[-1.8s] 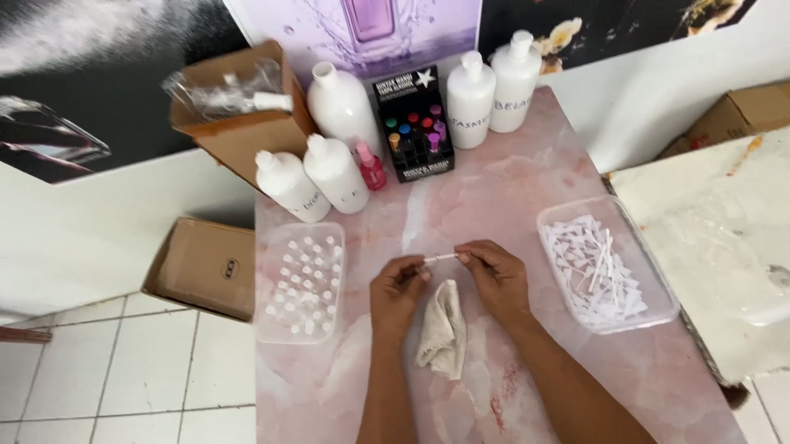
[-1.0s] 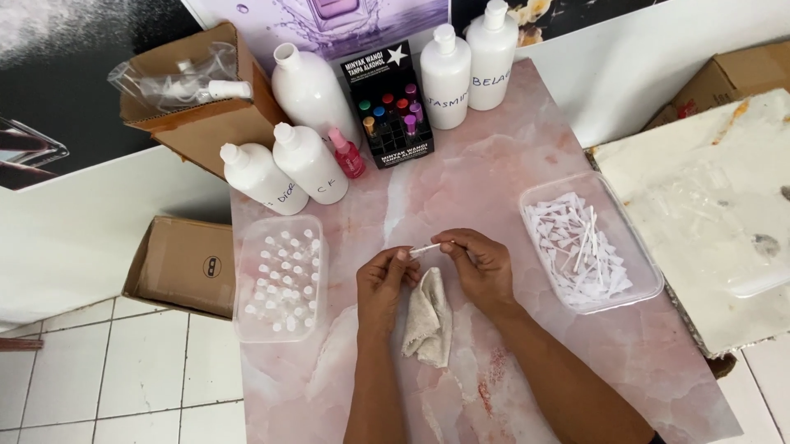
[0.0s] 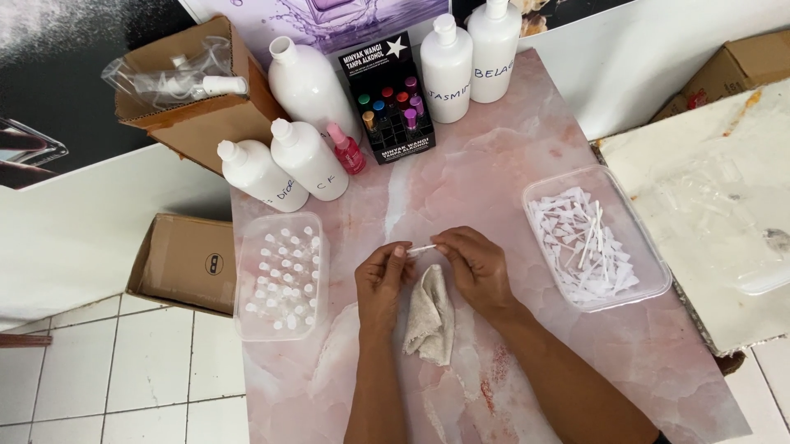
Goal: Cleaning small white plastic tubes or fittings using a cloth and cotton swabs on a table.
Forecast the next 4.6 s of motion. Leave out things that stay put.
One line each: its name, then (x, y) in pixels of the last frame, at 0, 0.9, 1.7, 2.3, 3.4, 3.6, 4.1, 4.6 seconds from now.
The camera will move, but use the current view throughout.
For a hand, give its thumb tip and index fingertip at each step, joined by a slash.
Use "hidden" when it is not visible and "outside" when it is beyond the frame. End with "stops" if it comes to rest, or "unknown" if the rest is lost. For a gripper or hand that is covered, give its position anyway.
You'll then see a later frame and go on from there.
white cotton swab: (423, 248) (424, 244) (432, 246) (430, 249) (430, 253) (464, 238) (445, 242) (442, 241)
left hand: (402, 247)/(411, 244) (417, 257)/(407, 246) (431, 265)/(420, 244) (428, 264)/(421, 247) (428, 263)/(420, 248) (419, 262)/(411, 239) stops
right hand: (438, 242)/(429, 240) (440, 238)/(434, 238) (442, 238)/(435, 245) (437, 244)/(429, 242) (430, 245)/(428, 243) (466, 223)/(463, 217) (441, 244)/(442, 231) (441, 250)/(439, 252)

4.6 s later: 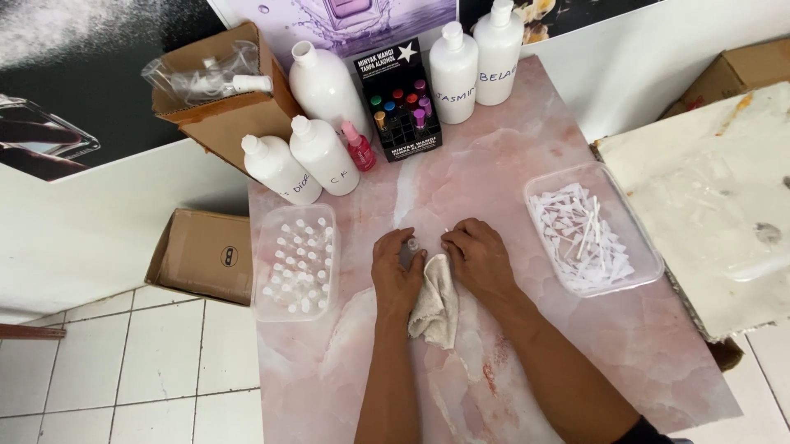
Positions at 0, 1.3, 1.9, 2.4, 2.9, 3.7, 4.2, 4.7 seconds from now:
small white vial cap: hidden hidden hidden hidden hidden (440, 228) (429, 222) (416, 235)
left hand: (422, 254)/(412, 230) (442, 282)/(433, 273) (563, 250)/(563, 228) (561, 245)/(563, 231) (562, 254)/(566, 241) (418, 253)/(392, 236) (429, 247)/(410, 234) (428, 249)/(417, 238)
right hand: (446, 240)/(444, 242) (488, 318)/(485, 320) (562, 226)/(543, 224) (569, 229)/(550, 219) (579, 209)/(568, 198) (444, 231)/(437, 220) (428, 223)/(427, 215) (419, 234)/(416, 231)

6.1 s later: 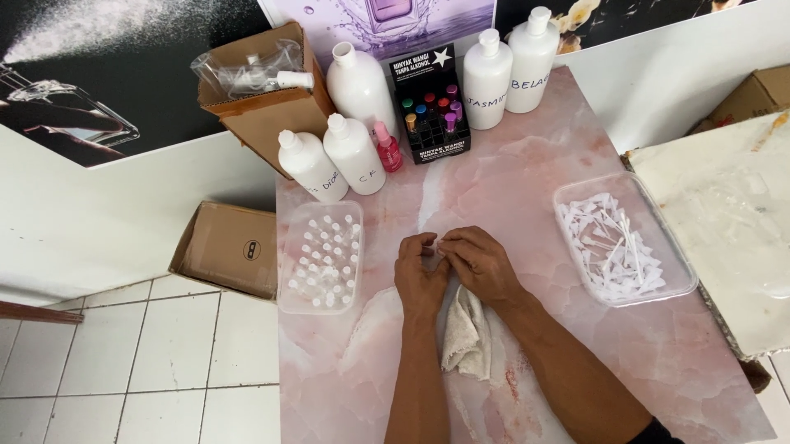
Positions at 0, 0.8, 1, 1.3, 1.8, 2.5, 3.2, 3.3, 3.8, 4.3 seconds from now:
small clear vial: (432, 250) (433, 249) (433, 250) hidden hidden hidden (336, 251) (336, 252) (339, 256) hidden
small white vial cap: (438, 243) (438, 242) (438, 242) hidden hidden hidden (335, 246) (336, 246) (337, 253) hidden
left hand: (447, 256)/(436, 239) (449, 259)/(436, 235) (447, 259)/(433, 234) (448, 265)/(435, 239) (445, 277)/(439, 260) (341, 292)/(340, 275) (334, 262)/(332, 245) (335, 262)/(333, 247) (334, 258)/(337, 249) (334, 263)/(331, 255)
right hand: (444, 246)/(437, 246) (445, 250)/(439, 247) (444, 251)/(439, 249) (446, 257)/(441, 254) (442, 271)/(439, 271) (374, 270)/(371, 266) (337, 244)/(332, 243) (338, 247)/(334, 245) (343, 253)/(336, 256) (363, 267)/(355, 263)

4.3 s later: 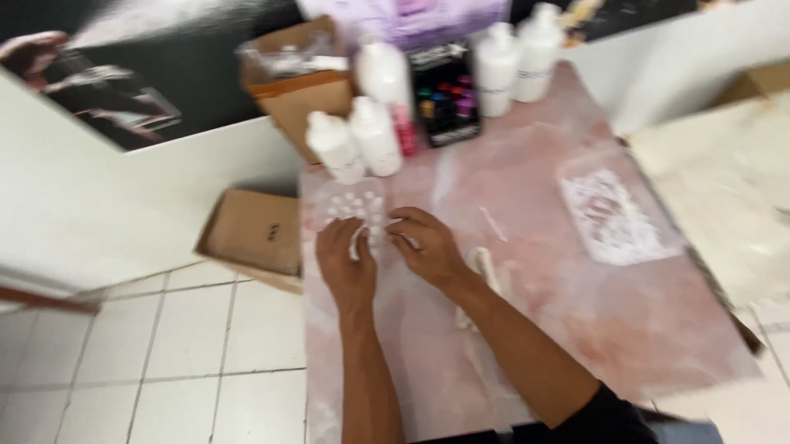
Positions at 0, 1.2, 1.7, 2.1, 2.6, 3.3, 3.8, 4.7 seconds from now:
off-white cloth: (485, 281) (485, 281) (485, 281) (485, 281) (485, 281) (485, 281) (485, 281) (477, 266)
small clear vial: hidden hidden hidden hidden hidden (470, 236) (459, 233) (442, 228)
left hand: (365, 232)/(364, 223) (731, 222)/(729, 207) (721, 219)/(705, 221) (731, 218)/(716, 222) (677, 178)/(684, 167) (482, 244)/(471, 224) (464, 238)/(463, 220) (443, 224)/(454, 238)
right hand: (392, 235)/(386, 230) (742, 212)/(744, 200) (746, 218)/(745, 209) (738, 218)/(738, 211) outside/(789, 135) (480, 233)/(477, 227) (481, 226)/(477, 222) (476, 246)/(480, 225)

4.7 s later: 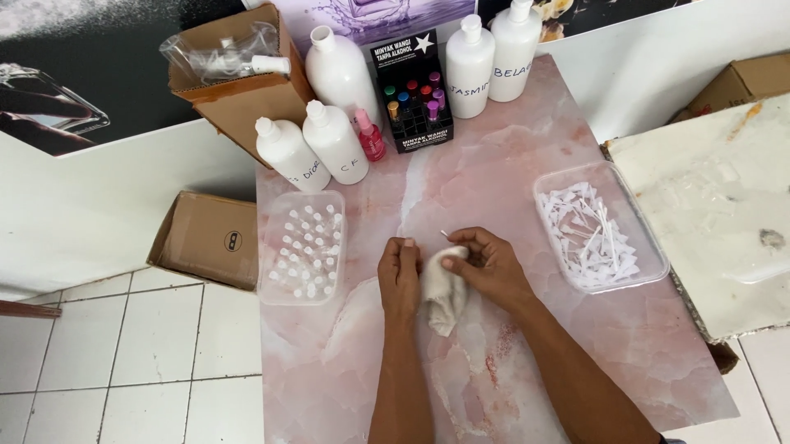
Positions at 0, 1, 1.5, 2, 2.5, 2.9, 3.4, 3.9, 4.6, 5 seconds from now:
off-white cloth: (444, 286) (446, 291) (458, 246) (437, 265) (424, 253) (431, 263) (438, 272) (439, 294) (441, 310) (436, 294)
small clear vial: (406, 244) (393, 251) (433, 253) hidden hidden hidden hidden hidden hidden hidden
left hand: (407, 240)/(419, 254) (407, 245)/(402, 250) (435, 253)/(431, 244) (452, 265)/(435, 266) (437, 254)/(431, 235) (434, 261)/(434, 251) (430, 268)/(427, 256) (441, 291)/(436, 281) (448, 311)/(441, 292) (433, 294)/(437, 281)
right hand: (443, 265)/(448, 240) (437, 276)/(443, 273) (456, 249)/(451, 248) (449, 254)/(444, 251) (439, 259)/(434, 251) (437, 269)/(428, 249) (445, 275)/(427, 275) (451, 300)/(439, 287) (453, 316)/(444, 305) (454, 296)/(440, 292)

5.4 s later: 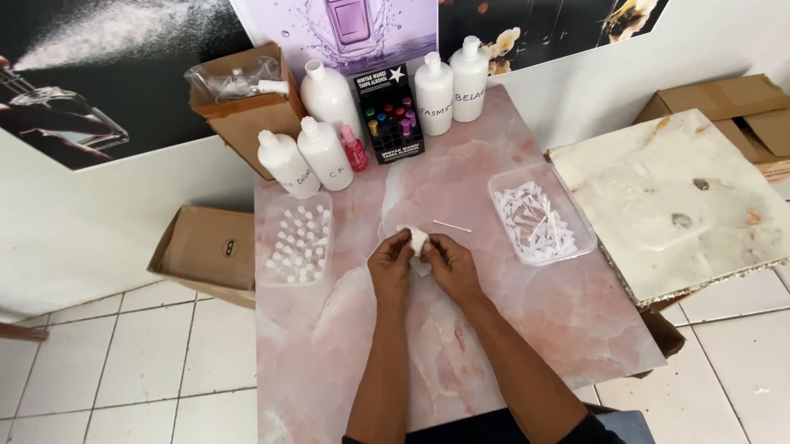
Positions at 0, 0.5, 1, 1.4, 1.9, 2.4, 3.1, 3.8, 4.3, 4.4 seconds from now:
off-white cloth: (417, 244) (414, 237) (405, 238) (410, 239) (404, 236) (401, 233) (406, 235) (404, 235) (398, 241) (401, 243)
left hand: (414, 245)/(407, 234) (411, 244)/(411, 232) (413, 233)/(405, 221) (425, 243)/(417, 231) (409, 230)/(404, 215) (403, 228)/(400, 217) (395, 228)/(402, 228) (390, 230)/(401, 233) (390, 231)/(393, 251) (386, 228)/(387, 249)
right hand: (427, 245)/(419, 240) (417, 231)/(414, 232) (409, 234)/(407, 222) (422, 225)/(419, 230) (411, 228)/(405, 220) (409, 233)/(401, 215) (405, 235)/(399, 224) stops

